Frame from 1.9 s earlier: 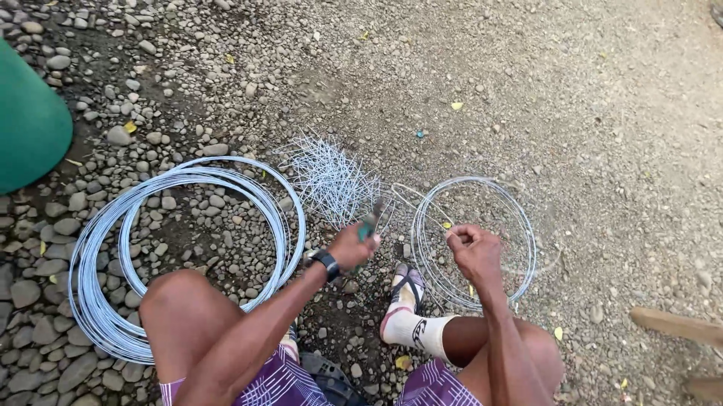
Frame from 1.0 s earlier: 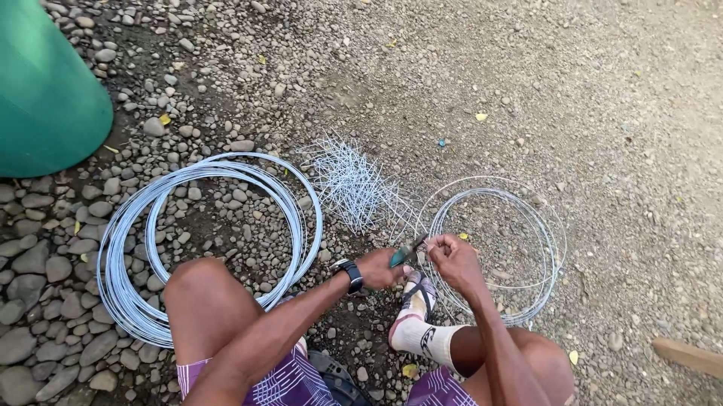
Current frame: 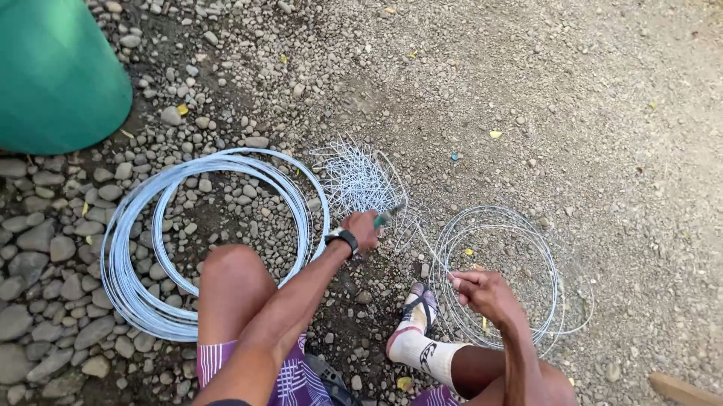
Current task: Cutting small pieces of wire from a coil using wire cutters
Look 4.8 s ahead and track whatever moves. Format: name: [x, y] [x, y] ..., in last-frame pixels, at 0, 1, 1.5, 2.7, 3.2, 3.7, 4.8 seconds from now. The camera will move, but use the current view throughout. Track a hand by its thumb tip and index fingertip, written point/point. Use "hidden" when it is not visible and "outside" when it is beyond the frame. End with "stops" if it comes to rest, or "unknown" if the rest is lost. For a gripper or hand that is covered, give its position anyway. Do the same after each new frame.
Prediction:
green-handled wire cutters: [385, 218] [387, 233] [415, 269] [436, 269] [433, 270] [407, 269] [395, 217]
thin coil of silver wire: [498, 279] [519, 288] [524, 271] [521, 282] [521, 279] [513, 284] [506, 264]
left hand: [378, 234]/[375, 222] [399, 233]/[403, 238] [421, 288]/[409, 295] [432, 292]/[416, 292] [435, 290]/[417, 293] [418, 288]/[403, 297] [380, 232]/[385, 231]
right hand: [458, 282]/[452, 274] [454, 296]/[454, 303] [475, 275]/[487, 271] [462, 269]/[459, 267] [457, 266]/[455, 269] [444, 274]/[439, 276] [625, 237]/[608, 228]

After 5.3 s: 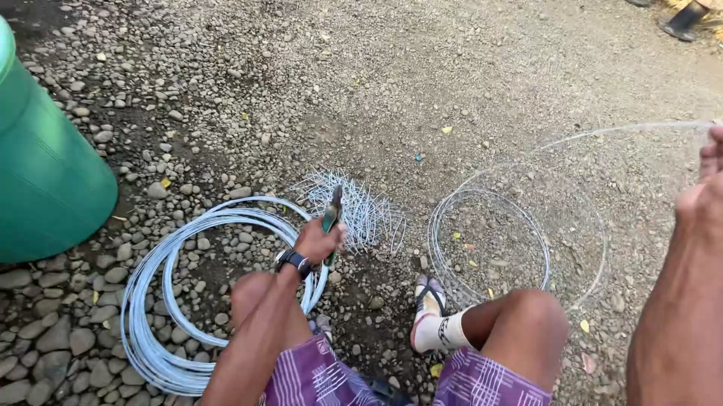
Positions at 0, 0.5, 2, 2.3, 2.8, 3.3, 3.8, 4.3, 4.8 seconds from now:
green-handled wire cutters: [332, 217] [339, 212] [394, 217] [389, 207] [376, 200] [369, 211] [369, 215] [403, 214] [398, 225]
left hand: [344, 229]/[341, 236] [346, 228]/[340, 236] [412, 214]/[409, 215] [408, 210]/[404, 198] [396, 197]/[392, 191] [382, 200]/[381, 195] [383, 209]/[383, 215] [420, 207]/[422, 206] [412, 218]/[407, 220]

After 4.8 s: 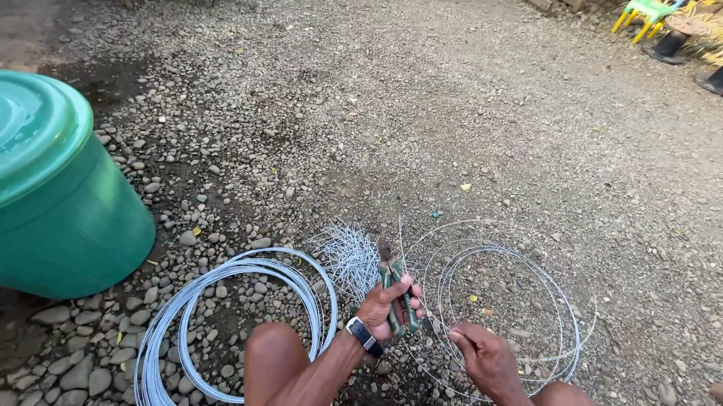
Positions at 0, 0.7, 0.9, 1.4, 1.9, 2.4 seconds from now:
green-handled wire cutters: [394, 286] [375, 272] [365, 256] [351, 258] [384, 280] [389, 279]
thin coil of silver wire: [504, 311] [499, 319] [496, 315] [482, 314] [479, 308] [478, 307]
left hand: [408, 280]/[405, 281] [396, 283]/[392, 280] [383, 261]/[381, 260] [366, 270]/[365, 269] [389, 297]/[382, 299] [391, 296]/[383, 297]
right hand: [455, 335]/[452, 333] [475, 309]/[468, 305] [463, 290]/[457, 286] [440, 245]/[437, 245] [417, 254]/[415, 253] [404, 263]/[402, 266]

